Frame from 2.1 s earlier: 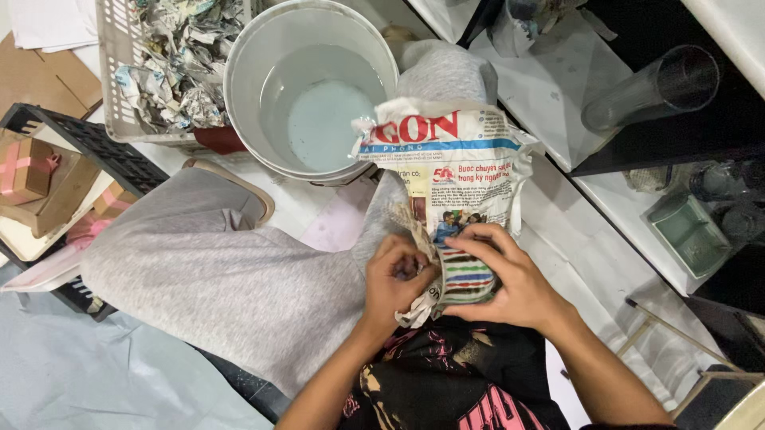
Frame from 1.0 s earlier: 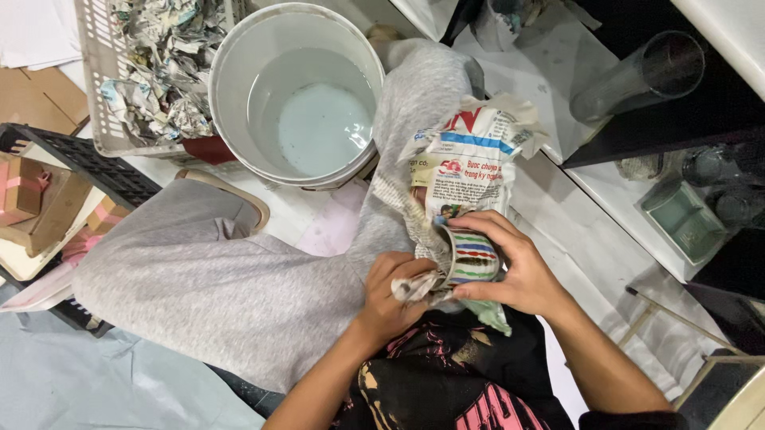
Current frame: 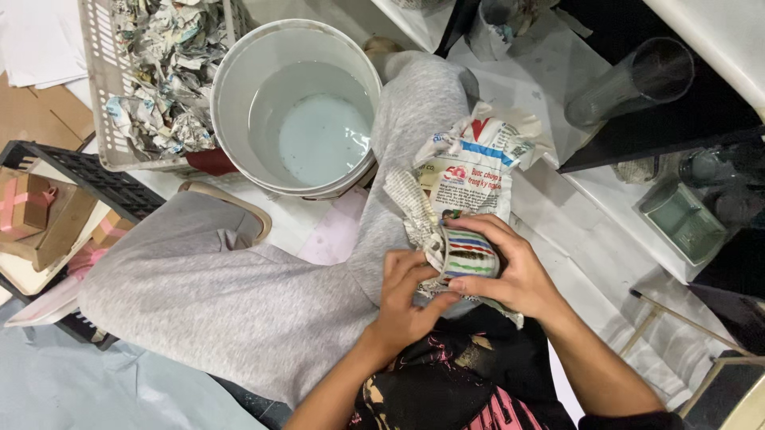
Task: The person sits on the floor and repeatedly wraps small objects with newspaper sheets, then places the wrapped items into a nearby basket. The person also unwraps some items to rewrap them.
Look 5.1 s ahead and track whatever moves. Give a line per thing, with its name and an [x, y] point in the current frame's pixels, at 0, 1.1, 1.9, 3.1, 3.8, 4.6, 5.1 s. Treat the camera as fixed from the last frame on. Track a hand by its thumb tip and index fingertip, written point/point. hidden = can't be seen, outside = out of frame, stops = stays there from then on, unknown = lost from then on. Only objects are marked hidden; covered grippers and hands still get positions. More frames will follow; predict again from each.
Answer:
striped ceramic cup: [470, 256] [452, 266] [469, 259] hidden hidden hidden hidden
newspaper sheet with red and blue masthead: [464, 198] [443, 218] [441, 234] [433, 240] [418, 244] [410, 241] [446, 246]
left hand: [455, 296]/[439, 273] [450, 294]/[448, 277] [449, 265]/[453, 248] [450, 267]/[454, 252] [439, 259]/[446, 247] [454, 263]/[446, 232] [469, 273]/[463, 247]
right hand: [454, 288]/[449, 225] [482, 269]/[475, 238] [442, 288]/[483, 230] [463, 270]/[462, 252] [442, 280]/[458, 267] [447, 250]/[461, 267] [491, 280]/[484, 258]

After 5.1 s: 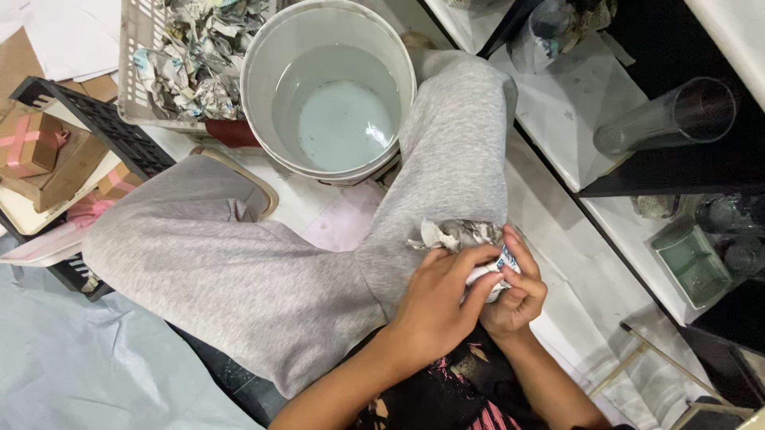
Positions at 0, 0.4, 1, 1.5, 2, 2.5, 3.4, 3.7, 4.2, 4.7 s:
striped ceramic cup: hidden hidden hidden hidden hidden [448, 271] [466, 266] [464, 264] [478, 268] [518, 277]
newspaper sheet with red and blue masthead: [472, 252] [470, 262] [468, 261] [463, 297] [442, 274] [451, 270] [462, 267] [461, 267] [476, 272] [519, 268]
left hand: [495, 282]/[492, 254] [480, 274]/[463, 273] [461, 280]/[449, 249] [482, 309]/[462, 288] [415, 252]/[401, 247] [455, 309]/[430, 270] [479, 298]/[458, 284] [469, 284]/[452, 288] [485, 295]/[469, 295] [526, 316]/[509, 296]
right hand: [512, 292]/[505, 270] [495, 282]/[491, 270] [486, 272]/[489, 251] [495, 271]/[472, 261] [451, 308]/[459, 237] [475, 245]/[446, 234] [519, 258]/[456, 233] [498, 264]/[449, 233] [512, 267]/[455, 226] [521, 307]/[483, 243]

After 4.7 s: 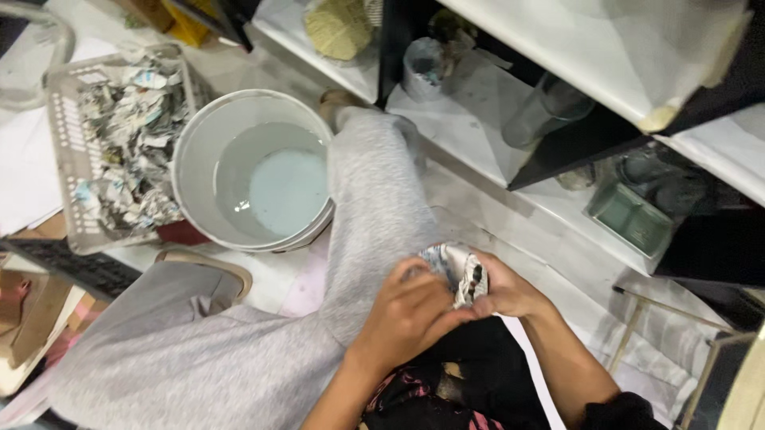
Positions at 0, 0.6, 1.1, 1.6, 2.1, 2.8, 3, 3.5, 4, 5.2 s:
newspaper sheet with red and blue masthead: [457, 274] [435, 242] [447, 269] [476, 196] [476, 79] [477, 66] [477, 66] [477, 66] hidden hidden
crumpled newspaper with blue lettering: hidden hidden hidden hidden hidden hidden hidden hidden [171, 155] [130, 166]
left hand: [475, 317]/[455, 303] [467, 282]/[419, 215] [437, 323]/[444, 229] [449, 263]/[418, 198] [448, 259]/[448, 225] [439, 264]/[443, 236] [404, 272]/[403, 243] [241, 239]/[226, 224] [248, 259]/[244, 240] [114, 224]/[56, 228]
right hand: [478, 307]/[437, 252] [436, 311]/[478, 238] [465, 323]/[461, 269] [457, 233]/[478, 213] [449, 100]/[475, 86] [424, 125]/[452, 96] [390, 125]/[389, 116] [217, 239]/[208, 229] [192, 193]/[194, 189] [135, 166]/[124, 146]

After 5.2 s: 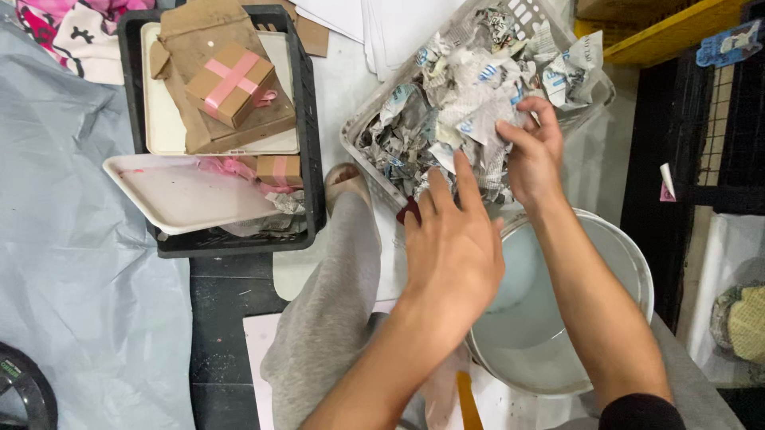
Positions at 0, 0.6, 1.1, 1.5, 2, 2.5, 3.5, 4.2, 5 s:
crumpled newspaper with blue lettering: [484, 107] [487, 186] [517, 176] [504, 178] [545, 174] [523, 157] [320, 125] hidden hidden
bunch of crumpled newspaper scraps: [404, 137] [404, 137] [404, 137] [404, 137] [404, 137] [404, 137] [398, 170] [451, 153] [438, 164]
newspaper sheet with red headline on green and photos: hidden hidden hidden hidden hidden hidden hidden [637, 144] [556, 180]
left hand: [499, 226]/[451, 156] [479, 229]/[448, 173] [464, 225]/[443, 164] [503, 246]/[450, 165] [518, 212]/[487, 156] [472, 185]/[497, 174] [342, 165]/[357, 129] [500, 179]/[440, 139] [538, 200]/[516, 140]
right hand: [501, 129]/[522, 107] [489, 254]/[529, 172] [578, 213]/[558, 194] [534, 248]/[548, 191] [647, 225]/[578, 199] [588, 225]/[567, 197] [417, 152]/[416, 154] [602, 154]/[572, 168] [623, 204]/[556, 173]

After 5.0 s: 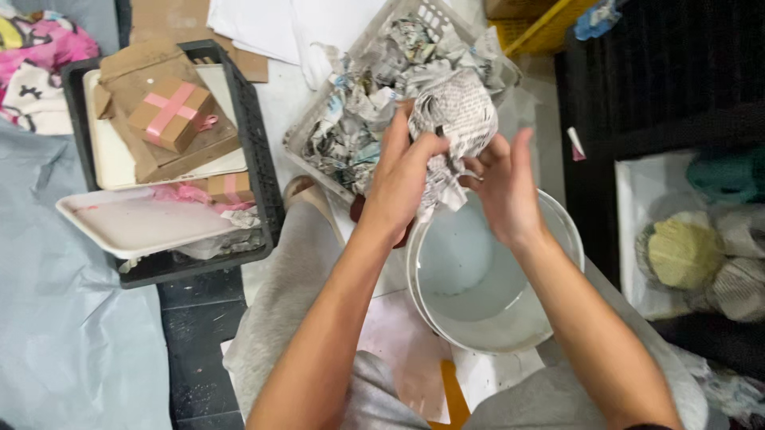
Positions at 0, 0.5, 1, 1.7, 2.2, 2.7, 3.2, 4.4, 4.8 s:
newspaper sheet with red headline on green and photos: [452, 125] [504, 208] [517, 228] [488, 239] [513, 214] [504, 201] [490, 208] [506, 259] [502, 235]
left hand: [436, 141]/[416, 98] [478, 215]/[466, 184] [486, 252]/[475, 201] [453, 242]/[454, 222] [450, 207]/[460, 206] [441, 214]/[440, 200] [447, 211]/[457, 207] [451, 236]/[448, 207] [428, 228]/[431, 195]
right hand: [515, 141]/[465, 128] [558, 197]/[550, 186] [556, 202]/[557, 202] [516, 224]/[516, 193] [549, 220]/[557, 194] [554, 215]/[564, 176] [535, 223]/[536, 197] [555, 244]/[565, 230] [576, 227]/[583, 197]

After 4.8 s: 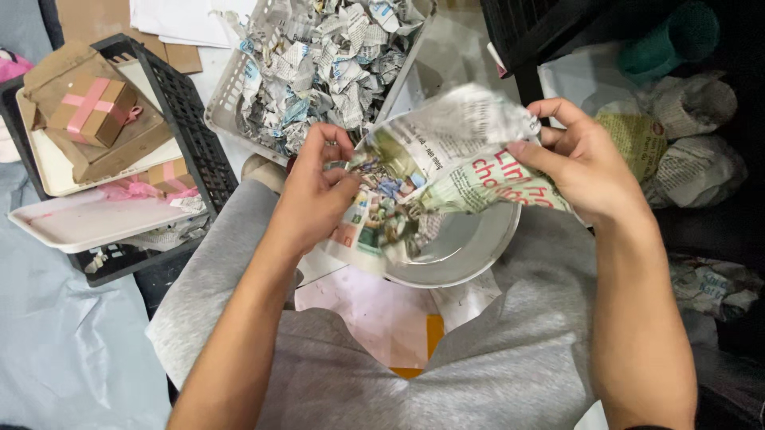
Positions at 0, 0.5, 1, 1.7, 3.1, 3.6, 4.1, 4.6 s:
newspaper sheet with red headline on green and photos: [436, 173] [401, 210] [367, 182] [396, 86] [571, 320] [579, 366] [564, 352] [576, 335]
small torn newspaper strip: hidden [514, 127] [499, 73] hidden hidden hidden hidden hidden
left hand: [357, 181]/[350, 145] [317, 188]/[342, 194] [293, 163]/[321, 154] [360, 150]/[354, 109] [550, 336]/[535, 264] [514, 372]/[520, 302] [509, 350]/[517, 322] [493, 347]/[499, 327]
right hand: [515, 149]/[519, 117] [517, 134]/[521, 106] [493, 86]/[508, 70] [425, 115]/[435, 83] [626, 356]/[657, 342] [656, 381]/[666, 358] [553, 391]/[572, 390] [542, 310]/[576, 286]

